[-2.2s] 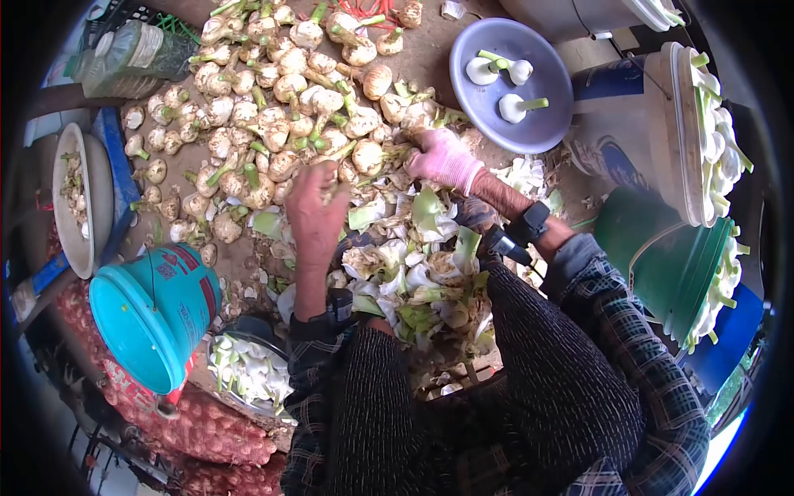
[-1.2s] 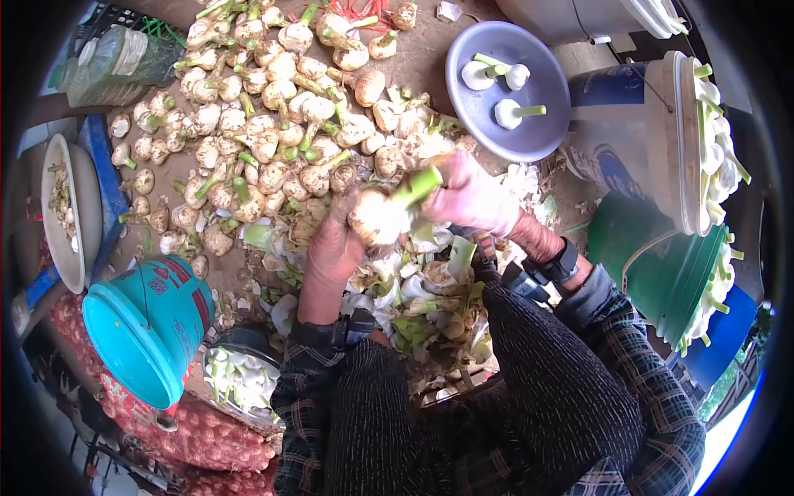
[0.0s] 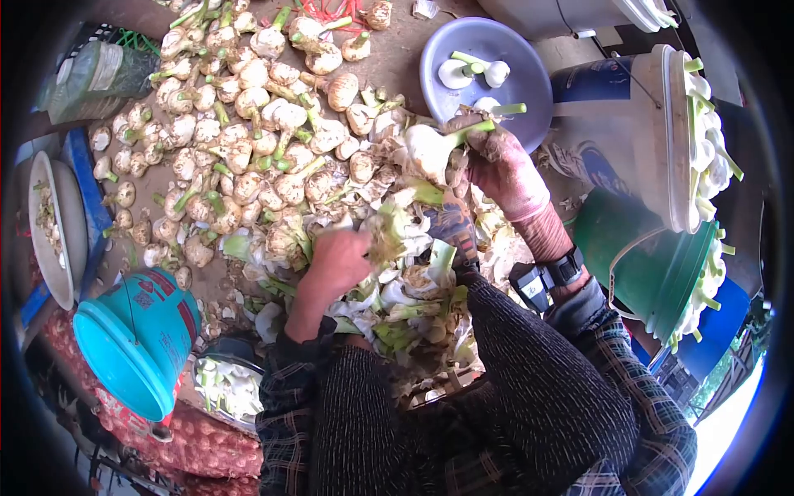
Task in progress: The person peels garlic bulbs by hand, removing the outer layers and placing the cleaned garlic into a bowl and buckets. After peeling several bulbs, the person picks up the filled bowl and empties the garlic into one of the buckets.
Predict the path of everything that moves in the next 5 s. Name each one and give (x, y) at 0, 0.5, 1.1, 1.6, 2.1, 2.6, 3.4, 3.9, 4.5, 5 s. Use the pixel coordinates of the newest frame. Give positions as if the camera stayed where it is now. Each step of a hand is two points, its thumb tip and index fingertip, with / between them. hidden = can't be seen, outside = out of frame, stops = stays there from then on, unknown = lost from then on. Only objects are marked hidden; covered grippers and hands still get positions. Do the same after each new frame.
garlic bulb with green stalk: (428, 150) (381, 170) (371, 178) (366, 190) (375, 229) (386, 224) (399, 183) (462, 136) (469, 121) (469, 121)
garlic bulb with green stalk: hidden hidden (344, 150) (344, 150) (344, 150) (344, 150) (344, 150) (344, 150) (356, 166) (373, 194)
left hand: (377, 253)/(367, 247) (372, 180)/(369, 162) (371, 199)/(351, 151) (365, 202)/(354, 162) (338, 196)/(377, 188) (357, 207)/(364, 197) (396, 197)/(381, 198) (340, 221)/(332, 224) (363, 182)/(357, 157) (401, 207)/(377, 176)
right hand: (478, 135)/(455, 128) (418, 167)/(406, 156) (411, 158)/(391, 153) (402, 177)/(398, 191) (383, 184)/(375, 160) (440, 223)/(428, 200) (436, 220)/(444, 193) (499, 161)/(486, 171) (417, 166)/(406, 176) (405, 177)/(402, 186)

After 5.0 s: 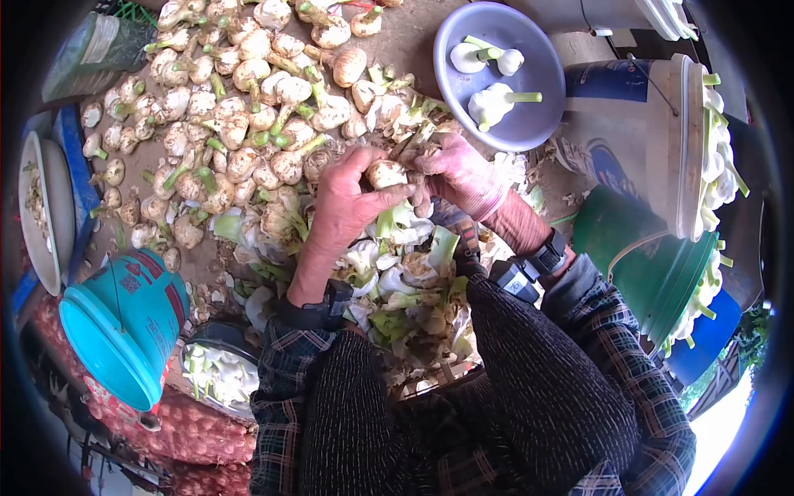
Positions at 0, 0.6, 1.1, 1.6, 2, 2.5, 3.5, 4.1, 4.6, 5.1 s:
garlic bulb with green stalk: (386, 175) (366, 182) (374, 175) (381, 182) (391, 211) (430, 153) (407, 143) (402, 149) (433, 125) (478, 75)
left hand: (408, 191)/(384, 156) (337, 152)/(378, 165) (356, 159)/(367, 148) (372, 174)/(379, 156) (394, 180)/(396, 176) (387, 237)/(379, 233) (361, 160)/(356, 158) (382, 166)/(372, 168) (354, 200)/(350, 198) (289, 175)/(287, 157)
right hand: (415, 160)/(410, 169) (409, 162)/(405, 157) (452, 160)/(404, 160) (434, 166)/(428, 134) (428, 212)/(429, 189) (453, 185)/(459, 175) (430, 168)/(430, 192) (416, 180)/(416, 187) (479, 139)/(449, 155) (383, 157)/(380, 179)

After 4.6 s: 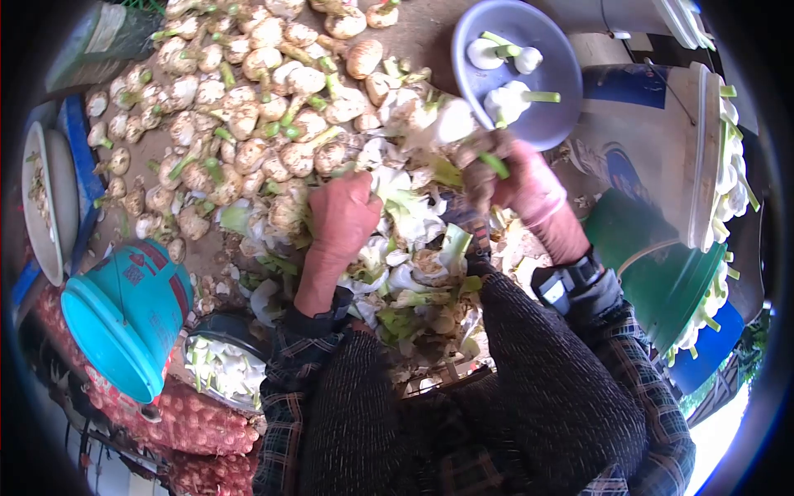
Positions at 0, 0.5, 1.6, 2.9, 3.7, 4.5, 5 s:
garlic bulb with green stalk: (452, 122) (499, 72) (499, 72) (499, 72) hidden (466, 138) (513, 63)
garlic bulb with green stalk: (296, 157) hidden (356, 194) (439, 135) hidden (525, 84) (525, 84)
left hand: (365, 195)/(362, 193) (299, 167)/(298, 149) (339, 188)/(356, 161) (404, 219)/(392, 221) (397, 218)/(379, 207) (435, 193)/(420, 192) (334, 166)/(315, 168)
right hand: (498, 138)/(467, 153) (398, 152)/(394, 174) (400, 180)/(396, 172) (473, 118)/(462, 126) (495, 85)/(485, 56) (508, 127)/(490, 118) (498, 125)/(480, 109)

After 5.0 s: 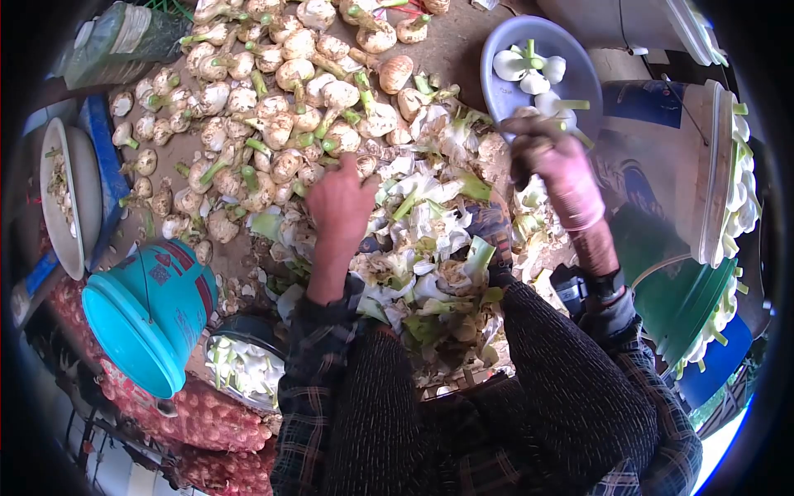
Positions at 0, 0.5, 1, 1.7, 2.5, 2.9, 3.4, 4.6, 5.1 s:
garlic bulb with green stalk: (361, 166) (411, 195) (401, 183) (407, 224) (463, 151) (445, 163) (430, 166) (448, 170) (481, 149)
left hand: (366, 178)/(349, 180) (399, 220)/(394, 167) (378, 204)/(378, 150) (390, 170)/(419, 176) (400, 222)/(395, 217) (440, 184)/(428, 164) (425, 183)/(417, 170) (415, 201)/(404, 207) (298, 198)/(298, 195)
right hand: (526, 148)/(508, 131) (458, 163)/(431, 175) (448, 165)/(432, 167) (427, 188)/(435, 171) (485, 175)/(476, 162) (471, 192)/(466, 169) (461, 200)/(469, 184) (488, 184)/(477, 199) (520, 169)/(495, 181)

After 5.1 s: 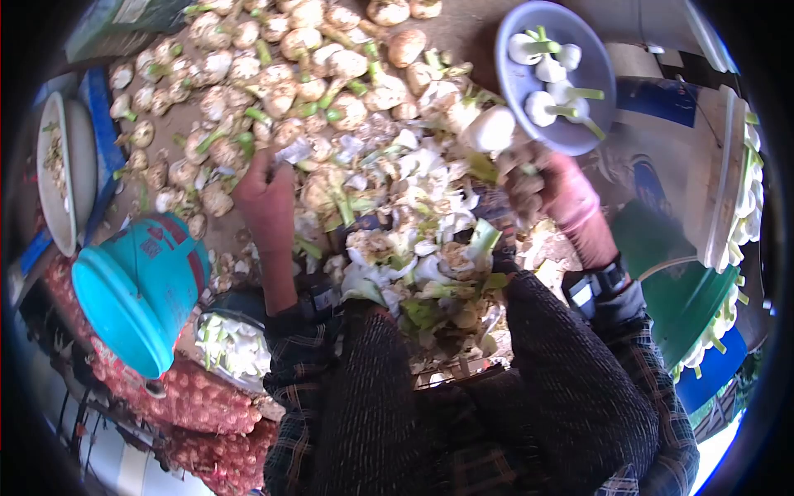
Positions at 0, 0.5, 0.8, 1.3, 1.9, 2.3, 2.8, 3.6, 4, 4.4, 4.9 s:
garlic bulb with green stalk: (491, 129) (534, 79) stops
garlic bulb with pale stalk: hidden (358, 171) (356, 192) (406, 201) (420, 206) (424, 175) (406, 178) (434, 194) (466, 138) (445, 153) (441, 155)
left hand: (297, 169)/(298, 166) (395, 220)/(394, 199) (366, 196)/(356, 186) (425, 222)/(399, 152) (433, 222)/(427, 157) (449, 194)/(417, 147) (369, 162)/(409, 172) (417, 162)/(428, 151) (430, 256)/(442, 245) (424, 172)/(437, 138) (421, 170)/(433, 153)
right hand: (533, 150)/(506, 161) (458, 167)/(439, 161) (446, 184)/(432, 177) (418, 200)/(416, 176) (457, 206)/(449, 204) (451, 169)/(456, 186) (441, 178)/(438, 152) (456, 175)/(442, 161) (495, 135)/(487, 133) (477, 153)/(476, 146) (477, 169)/(474, 139)

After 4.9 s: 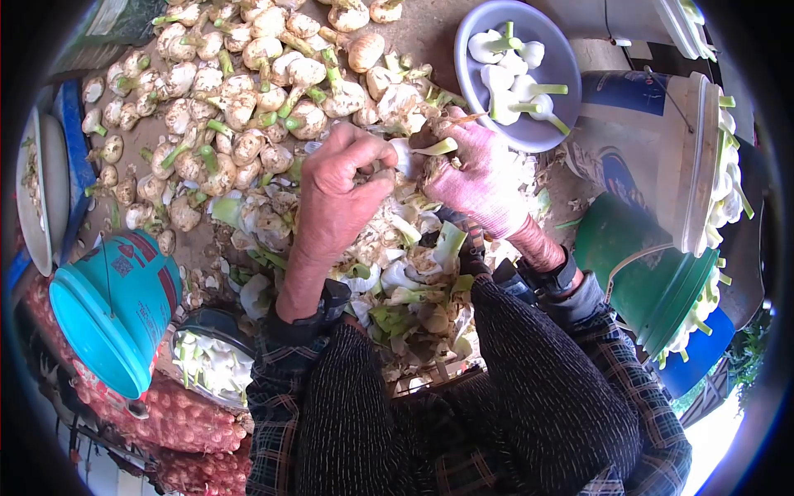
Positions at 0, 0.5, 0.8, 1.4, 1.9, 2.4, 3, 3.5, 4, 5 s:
garlic bulb with pale stalk: (397, 157) (401, 157) (439, 135) (444, 136) (515, 66) stops
garlic bulb with green stalk: (277, 159) (277, 159) (277, 159) (277, 159) (271, 154) (384, 180) (388, 180) (382, 162) (368, 193) (442, 134)
left hand: (379, 174)/(389, 156) (387, 185)/(389, 178) (340, 218)/(339, 216) (405, 171)/(398, 167) (294, 155)/(270, 167) (372, 199)/(373, 152) (372, 200)/(373, 152) (363, 129)/(360, 104) (359, 150)/(384, 155) (424, 173)/(407, 160)
right hand: (435, 170)/(431, 139) (434, 153)/(435, 146) (471, 127)/(451, 129) (477, 128)/(445, 127) (474, 136)/(450, 142) (424, 154)/(404, 169) (441, 160)/(427, 172) (410, 169)/(407, 173) (416, 163)/(399, 134) (491, 119)/(468, 119)

